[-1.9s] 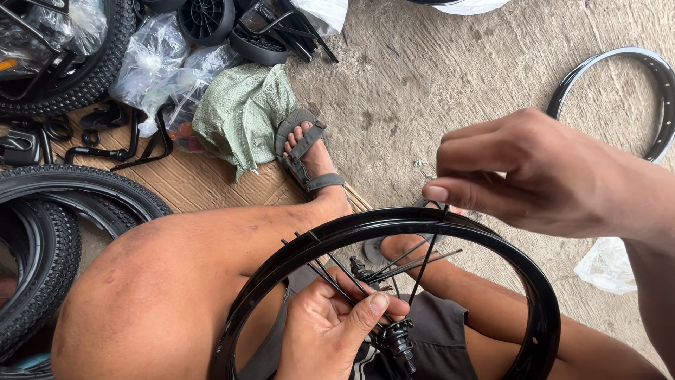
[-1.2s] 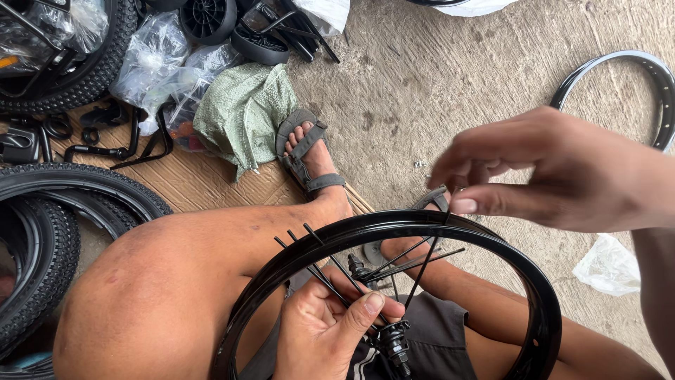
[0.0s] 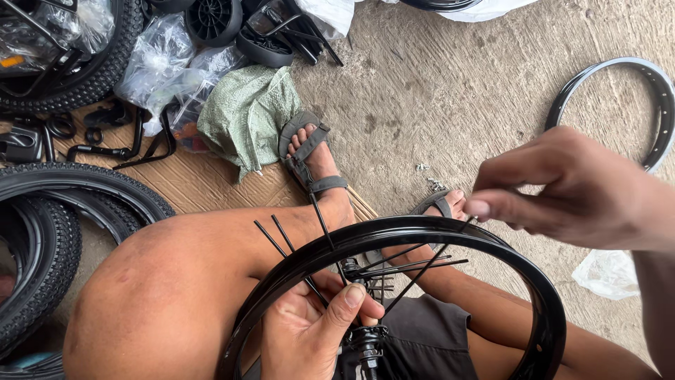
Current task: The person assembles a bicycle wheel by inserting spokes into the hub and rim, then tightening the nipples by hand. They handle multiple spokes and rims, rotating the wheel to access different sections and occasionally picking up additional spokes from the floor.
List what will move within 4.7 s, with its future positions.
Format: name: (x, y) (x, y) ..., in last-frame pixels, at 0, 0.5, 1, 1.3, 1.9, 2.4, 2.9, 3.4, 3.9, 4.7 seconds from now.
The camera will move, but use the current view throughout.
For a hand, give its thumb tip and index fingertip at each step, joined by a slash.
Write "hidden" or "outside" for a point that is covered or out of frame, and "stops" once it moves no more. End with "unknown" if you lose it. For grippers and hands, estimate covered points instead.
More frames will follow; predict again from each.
black bicycle wheel rim: (394, 338) (403, 334) (422, 326) (415, 325) (408, 336) (395, 343) (384, 350) stops
black wheel hub with spokes: (361, 322) (363, 315) (379, 314) (370, 317) (374, 326) (365, 330) (359, 336) stops
silver spoke nipple: (471, 218) (475, 211) (498, 217) (491, 213) (492, 217) (480, 215) (470, 224) stops
silver spoke nipple: hidden hidden hidden hidden hidden (345, 178) (320, 194) (321, 196) (315, 204) (328, 202)
left hand: (358, 283)/(352, 276) (359, 279)/(349, 276) (377, 284)/(367, 270) (373, 285)/(363, 269) (380, 287)/(374, 266) (373, 284)/(372, 264) (369, 291)/(369, 274) stops
right hand: (481, 224)/(470, 217) (491, 150)/(482, 202) (416, 166)/(429, 150) (413, 167)/(417, 159) (416, 133)/(419, 140) (365, 176)/(351, 179) (340, 193)/(329, 191) (338, 190)/(323, 186) (334, 201)/(315, 201) (333, 214)/(342, 198)

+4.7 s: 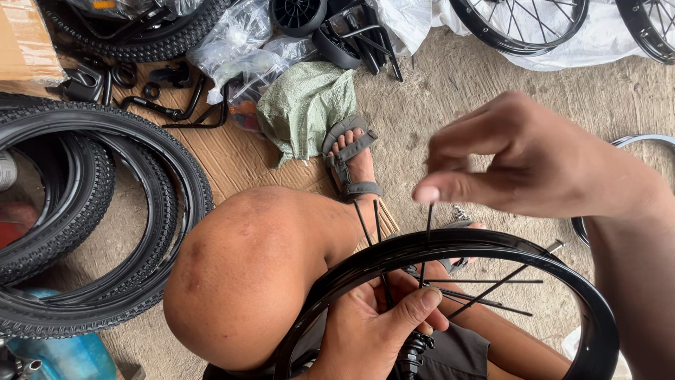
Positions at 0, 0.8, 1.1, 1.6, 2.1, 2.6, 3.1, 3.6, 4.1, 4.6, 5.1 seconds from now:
black bicycle wheel rim: (447, 348) (448, 351) (449, 350) (450, 351) (453, 351) (451, 354) (449, 363) (453, 378) (451, 377) (448, 377) outside
black wheel hub with spokes: (416, 331) (412, 333) (412, 334) (412, 335) (413, 335) (412, 337) (434, 355) (424, 354) (418, 355) (417, 359) (420, 364)
left hand: (437, 291)/(434, 274) (435, 295)/(423, 285) (435, 297)/(422, 287) (433, 295)/(419, 288) (435, 294)/(419, 287) (432, 299)/(424, 295) (418, 331)/(432, 327) (410, 338)/(418, 331) (396, 345)/(392, 341) (393, 352)/(387, 337) (399, 352)/(398, 346)
right hand: (441, 209)/(440, 198) (439, 205)/(442, 203) (431, 206)/(448, 202) (434, 204)/(447, 202) (425, 208)/(443, 207) (425, 209)/(434, 205) (423, 254)/(408, 234) (426, 265)/(413, 248) (425, 259)/(413, 244) (426, 255)/(415, 242) (434, 257)/(408, 242)

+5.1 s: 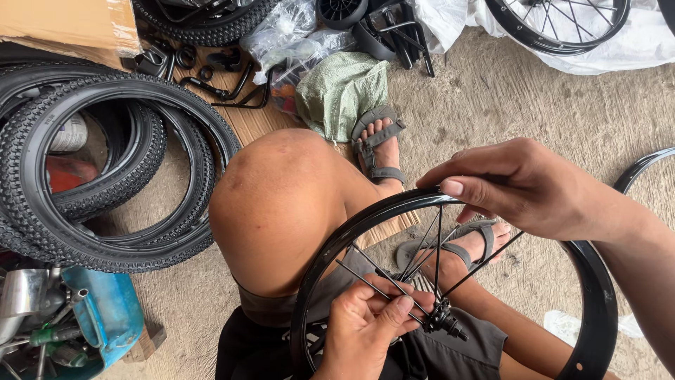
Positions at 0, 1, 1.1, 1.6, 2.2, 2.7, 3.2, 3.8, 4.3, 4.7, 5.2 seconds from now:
black bicycle wheel rim: (454, 319) (452, 326) (454, 326) (457, 330) (441, 343) (469, 325) (465, 296) (450, 305) (459, 307) (454, 303) (446, 301)
black wheel hub with spokes: (428, 310) (416, 316) (419, 319) (410, 310) (472, 314) (478, 285) (469, 261) (458, 268) (471, 276) (466, 276) (457, 276)
silver spoke nipple: hidden hidden hidden hidden outside (615, 370) (604, 339) (594, 347) (603, 356) (596, 349) (591, 346)
silver spoke nipple: hidden hidden hidden hidden (625, 322) (640, 305) (619, 277) (628, 277) (649, 292) (643, 287) (633, 285)
left hand: (408, 296)/(408, 295) (400, 301)/(408, 298) (397, 302)/(408, 297) (380, 285)/(396, 273) (490, 258)/(515, 256) (489, 258)/(497, 241) (474, 235)/(481, 219) (475, 237)/(484, 220) (498, 248)/(506, 235) (494, 247)/(502, 232) (491, 248)/(497, 234)
right hand: (448, 190)/(425, 186) (460, 196)/(440, 187) (457, 195)/(436, 187) (471, 198)/(448, 191) (596, 308)/(546, 295) (587, 231)/(562, 217) (480, 199)/(483, 190) (501, 186)/(502, 176) (602, 174)/(591, 175) (602, 182)/(594, 183) (587, 190)/(573, 183)

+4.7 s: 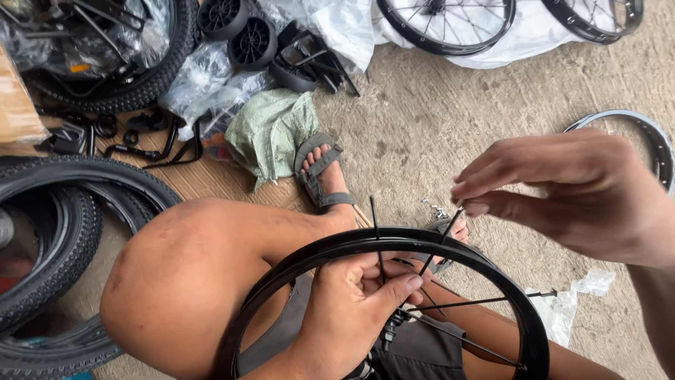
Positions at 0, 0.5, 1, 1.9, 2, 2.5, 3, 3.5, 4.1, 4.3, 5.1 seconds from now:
black bicycle wheel rim: (388, 346) (381, 347) (382, 345) (381, 344) (382, 343) (380, 344) (384, 341) (398, 334) (404, 340) (403, 342) (397, 336)
silver spoke nipple: (520, 366) (515, 364) (517, 361) (515, 360) (515, 359) (513, 358) (516, 354) (529, 349) (536, 355) (535, 356) (529, 347)
silver spoke nipple: (462, 206) (466, 204) (462, 208) (459, 215) (459, 213) (461, 214) (458, 221) (462, 214) (472, 220) (473, 219) (442, 216)
left hand: (416, 277)/(422, 260) (414, 279)/(418, 263) (415, 278)/(419, 262) (414, 282)/(418, 262) (414, 282)/(419, 260) (415, 281)/(418, 258) (414, 281)/(418, 263) (418, 280)/(423, 265) (420, 284)/(422, 272) (416, 284)/(419, 267) (403, 283)/(405, 263)
right hand: (483, 205)/(477, 208) (482, 207)/(470, 201) (471, 209)/(459, 202) (477, 216)/(485, 219) (465, 218)/(487, 217) (454, 218)/(476, 224) (468, 219)/(475, 225) (474, 220)/(484, 216) (478, 222)/(488, 220) (475, 222)/(479, 218) (492, 165)/(491, 165)

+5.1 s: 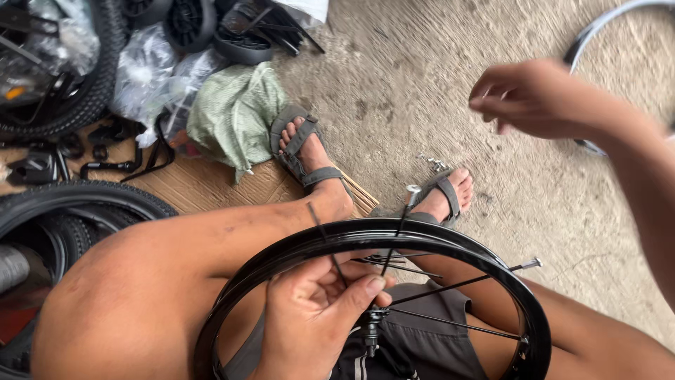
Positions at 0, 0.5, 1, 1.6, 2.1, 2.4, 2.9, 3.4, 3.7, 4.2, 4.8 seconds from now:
black bicycle wheel rim: (373, 342) (414, 301) (409, 312) (370, 340) (342, 356) (341, 357) (346, 358) stops
black wheel hub with spokes: (373, 310) (403, 275) (405, 288) (370, 308) (348, 322) (349, 324) (349, 327) stops
silver spoke nipple: (522, 339) (565, 303) (563, 317) (513, 345) (466, 370) (464, 370) (472, 369) stops
silver spoke nipple: (532, 263) (578, 254) (565, 257) (535, 262) (493, 285) (495, 285) stops
silver spoke nipple: (411, 194) (419, 213) (416, 203) (437, 180) (416, 196) (410, 200) (407, 199) (410, 199) (409, 197) hidden hidden
silver spoke nipple: hidden hidden hidden (385, 117) (269, 207) (298, 207) (298, 217) (301, 218) (309, 211) (307, 216) (302, 216)
left hand: (376, 280)/(376, 256) (394, 267)/(392, 249) (395, 273)/(393, 254) (386, 274)/(388, 247) (370, 289)/(374, 271) (368, 291)/(372, 259) (368, 288)/(372, 284) (368, 288)/(372, 276) (368, 289)/(372, 283) (369, 290)/(373, 285) (370, 294)/(373, 278)
right hand: (476, 111)/(478, 109) (434, 170)/(436, 148) (448, 158)/(440, 152) (401, 121)/(388, 110) (288, 212)/(268, 209) (307, 211)/(301, 202) (309, 217)/(306, 208) (303, 217)/(305, 203) (306, 206)/(313, 195) (308, 215)/(316, 200) (292, 229)/(326, 201)

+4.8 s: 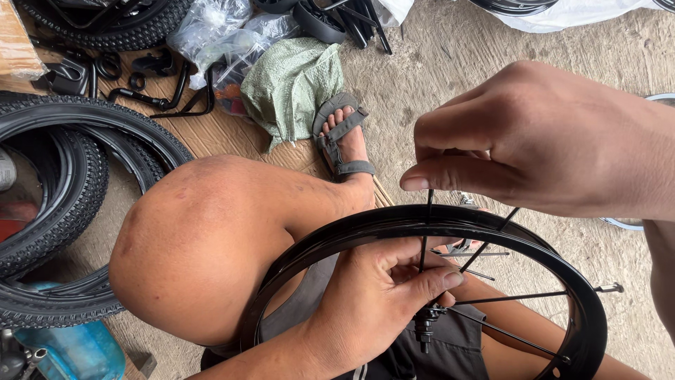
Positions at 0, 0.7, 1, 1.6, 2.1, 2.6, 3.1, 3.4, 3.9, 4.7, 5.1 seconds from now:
black bicycle wheel rim: (421, 332) (421, 332) (425, 332) (419, 253) (403, 233) (430, 276) (471, 330) (480, 353) (471, 352) stops
black wheel hub with spokes: (426, 308) (426, 310) (432, 311) hidden hidden hidden hidden hidden hidden (467, 374) (468, 376)
silver spoke nipple: (612, 288) (613, 286) (612, 287) hidden hidden (602, 237) outside outside outside outside outside
silver spoke nipple: hidden hidden (524, 203) (488, 194) (455, 157) (526, 194) (611, 273) (604, 293) (592, 287) stops
silver spoke nipple: (430, 186) (427, 183) (401, 149) (375, 116) (364, 101) (405, 58) (487, 241) (509, 275) (493, 264) (488, 265) (483, 270)
left hand: (457, 277)/(461, 265) (455, 275)/(461, 251) (455, 282)/(462, 254) (447, 257)/(453, 242) (427, 220)/(433, 211) (464, 259)/(472, 251) (342, 215)/(361, 204) (477, 336)/(486, 330) (502, 357)/(507, 350) (504, 350)/(523, 319) (504, 351)/(521, 323)
right hand: (421, 195)/(455, 178) (447, 182)/(436, 176) (479, 95)/(477, 96) (386, 107)/(385, 93) (359, 103)/(357, 94) (411, 68)/(401, 57) (502, 248)/(480, 245) (539, 280)/(511, 276) (511, 271)/(487, 271) (511, 269)/(492, 269) (492, 272)/(495, 260)

